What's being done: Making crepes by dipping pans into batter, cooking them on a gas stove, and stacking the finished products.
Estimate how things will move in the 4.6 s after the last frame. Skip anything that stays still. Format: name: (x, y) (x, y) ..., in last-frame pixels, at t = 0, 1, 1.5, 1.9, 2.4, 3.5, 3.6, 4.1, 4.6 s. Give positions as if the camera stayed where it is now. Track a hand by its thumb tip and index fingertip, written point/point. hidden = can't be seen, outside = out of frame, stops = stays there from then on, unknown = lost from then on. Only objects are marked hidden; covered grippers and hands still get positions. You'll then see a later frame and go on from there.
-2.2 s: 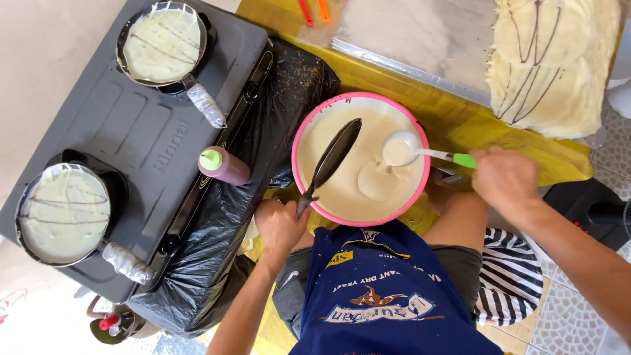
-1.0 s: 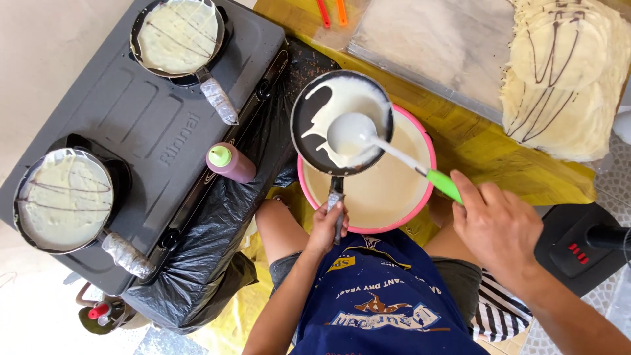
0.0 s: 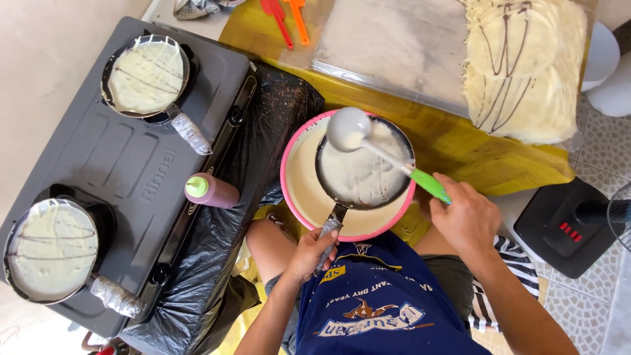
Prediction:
small black frying pan with wrapped handle: (365, 164) (344, 182) (336, 174) (316, 194) (171, 73) (146, 82) stops
small black frying pan with wrapped handle: (146, 76) (146, 76) (146, 76) (128, 74) outside (552, 40) (560, 27) (229, 146) (151, 274)
ladle with green handle: (388, 158) (397, 210) (393, 216) (404, 223) stops
chocolate-striped crepe: (146, 76) (146, 76) (146, 76) (146, 76) outside hidden hidden (505, 65) (505, 65)
left hand: (335, 230)/(335, 242) (302, 232)/(292, 238) (301, 231)/(296, 232) (313, 243)/(305, 251) (204, 139)/(220, 144) (276, 214)/(312, 220) (292, 210)/(323, 216) (330, 244)/(317, 226) (238, 341)/(239, 337)
right hand: (439, 200)/(439, 177) (418, 231)/(415, 215) (365, 201)/(376, 202) (184, 127)/(189, 139) (300, 66)/(276, 71) (559, 136)/(580, 102) (555, 133)/(590, 98) (323, 217)/(310, 239) (214, 213)/(220, 176)

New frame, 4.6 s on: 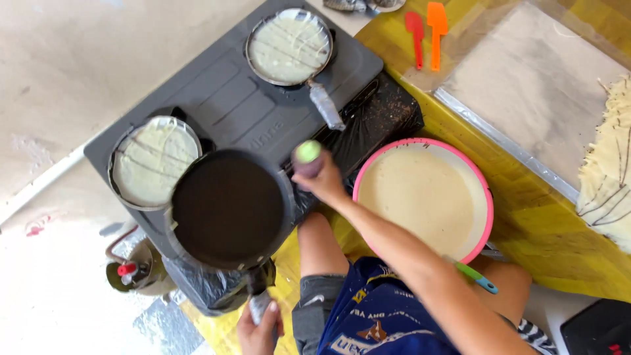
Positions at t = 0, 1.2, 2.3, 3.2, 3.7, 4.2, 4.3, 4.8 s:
small black frying pan with wrapped handle: (230, 210) (403, 190) (409, 194) (428, 171) (417, 173) (456, 181) (453, 194) (474, 202)
ladle with green handle: (467, 271) (467, 271) (466, 237) (484, 200) (495, 188) (497, 193) (496, 200) (530, 203)
squeeze bottle of chocolate with green cap: (310, 161) (491, 203) (307, 157) stops
left hand: (274, 305)/(273, 302) (367, 263)/(364, 271) (371, 248)/(358, 256) (381, 209)/(374, 221) (375, 234)/(381, 247) (404, 217)/(401, 234) (407, 219)/(400, 235) (410, 260)/(406, 262)
right hand: (299, 180)/(316, 149) (467, 204)/(499, 185) (475, 246)/(474, 248) (523, 250)/(521, 228) (538, 239)/(530, 219) (534, 246)/(538, 220) (531, 249)/(537, 225) (562, 265)/(569, 240)

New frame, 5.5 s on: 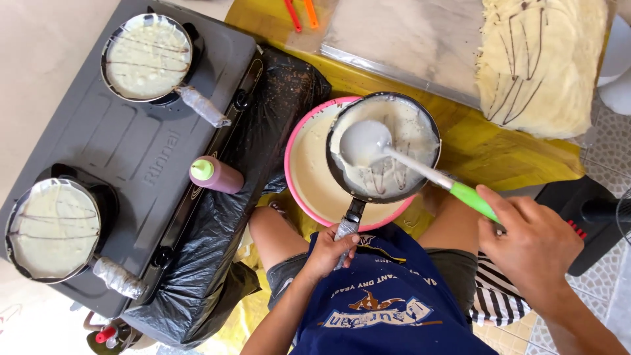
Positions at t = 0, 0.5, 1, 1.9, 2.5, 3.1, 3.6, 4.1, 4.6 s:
small black frying pan with wrapped handle: (384, 148) (382, 152) (365, 145) (351, 165) (349, 167) (225, 98) (81, 205) (64, 222) (64, 222)
small black frying pan with wrapped handle: (54, 230) (54, 230) (54, 230) (54, 230) (54, 230) outside (301, 123) (605, 36) (569, 12)
ladle with green handle: (419, 169) (428, 181) (421, 180) (398, 201) (411, 217) stops
chocolate-striped crepe: (54, 230) (54, 230) (54, 230) (54, 230) (54, 230) outside (296, 125) hidden hidden
left hand: (356, 238)/(356, 237) (351, 240)/(350, 241) (340, 236)/(341, 235) (297, 214)/(297, 218) (317, 221)/(311, 219) (189, 214)/(196, 216) (114, 256)/(134, 250) unknown
right hand: (495, 207)/(486, 182) (506, 227)/(498, 202) (491, 227)/(485, 204) (423, 218)/(418, 207) (285, 255)/(283, 250) (53, 255)/(61, 261) (381, 203)/(357, 200) (552, 156)/(571, 137) (554, 129)/(584, 100)

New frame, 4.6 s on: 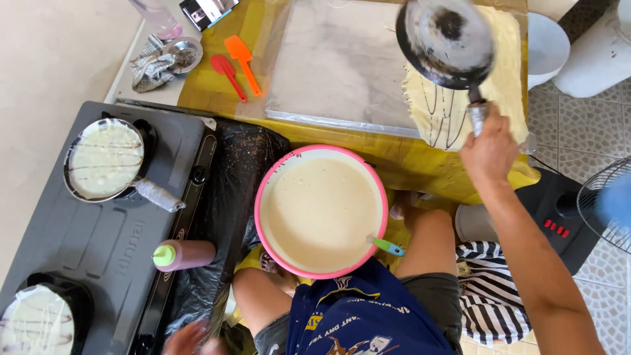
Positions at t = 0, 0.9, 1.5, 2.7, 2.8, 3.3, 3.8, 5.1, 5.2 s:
small black frying pan with wrapped handle: (446, 39) outside (314, 230) (130, 319) (173, 274) (293, 223) (286, 204) (292, 176) (308, 186)
ladle with green handle: (385, 246) (385, 246) (385, 246) (385, 246) (381, 241) (362, 220) (363, 202) (304, 211) (311, 201)
squeeze bottle of chocolate with green cap: (184, 254) (177, 256) (323, 211) (189, 248) (190, 247) (191, 242) stops
left hand: (234, 321)/(219, 310) outside (315, 303)/(310, 316) outside outside (293, 286)/(283, 299) (277, 263)/(263, 276) (291, 246)/(302, 258) (292, 243)/(302, 259)
right hand: (472, 136)/(486, 106) (180, 278)/(178, 239) (339, 236)/(335, 201) (205, 270)/(203, 222) (247, 246)/(242, 219) (377, 212)/(380, 217) (414, 205)/(416, 194) (374, 220)/(360, 203) (377, 214)/(365, 196)

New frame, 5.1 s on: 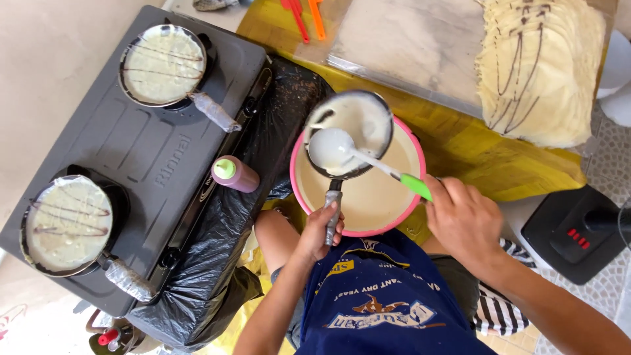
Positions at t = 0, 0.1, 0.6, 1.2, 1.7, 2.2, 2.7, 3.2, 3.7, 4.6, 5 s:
small black frying pan with wrapped handle: (163, 66) (163, 66) (163, 66) (163, 66) (163, 66) (163, 66) (163, 66) (169, 5) (406, 78) (542, 68) (531, 17)
small black frying pan with wrapped handle: (348, 134) (363, 147) (376, 165) (352, 160) (349, 165) (349, 173) (339, 182) (235, 78) (175, 63) (163, 72) (163, 72)
ladle with green handle: (377, 164) (383, 157) (418, 148) (428, 158) (404, 204) (396, 218) (408, 225) stops
chocolate-striped crepe: (163, 66) (163, 66) (163, 66) (163, 66) (163, 66) (163, 66) (163, 66) (169, 5) (407, 80) (479, 80) (512, 80)
left hand: (332, 202)/(339, 216) (334, 199)/(340, 217) (346, 228)/(343, 236) (324, 220)/(314, 227) (309, 221)/(293, 226) (306, 221)/(295, 227) (325, 235)/(316, 237) (251, 145)/(263, 154) (195, 105)/(216, 103) (325, 206)/(343, 213) (349, 203)/(362, 210)
right hand: (438, 192)/(432, 171) (440, 188)/(435, 166) (461, 191)/(464, 169) (467, 195)/(474, 177) (427, 217)/(424, 208) (416, 238)/(416, 222) (286, 139)/(284, 129) (226, 61)/(215, 74) (462, 153)/(434, 148) (568, 151)/(585, 119) (594, 94)/(602, 55)

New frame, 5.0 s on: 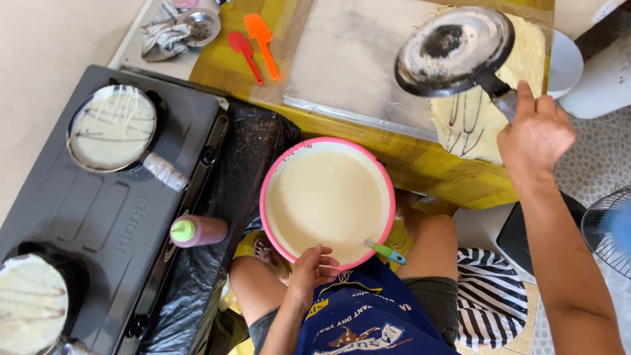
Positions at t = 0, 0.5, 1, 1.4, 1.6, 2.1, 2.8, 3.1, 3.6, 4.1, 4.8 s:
small black frying pan with wrapped handle: (455, 52) (171, 199) (130, 304) (276, 232) (305, 230) (282, 224) (159, 268) (269, 225) (287, 206) (294, 190) (277, 184)
ladle with green handle: (384, 250) (384, 250) (384, 250) (384, 250) (384, 250) (384, 250) (374, 246) (370, 244) (375, 193) (332, 203) (316, 201)
squeeze bottle of chocolate with green cap: (199, 231) (197, 231) (196, 231) (321, 234) (336, 205) (354, 206) (228, 228) (180, 236) stops
left hand: (315, 247)/(330, 251) (285, 288)/(266, 266) outside (284, 310)/(280, 325) (305, 306)/(299, 318) (279, 310)/(281, 315) outside (266, 305)/(270, 312) (269, 265)/(253, 276) (275, 245)/(278, 261) (290, 260)/(299, 265)
right hand: (523, 119)/(521, 84) (272, 255)/(256, 285) (193, 253)/(197, 211) (320, 262)/(316, 220) (344, 235)/(341, 202) (337, 226)/(354, 192) (228, 252)/(214, 234) (379, 243)/(389, 242) (417, 203)/(420, 197) (394, 227)/(383, 206) (386, 224)/(368, 205)

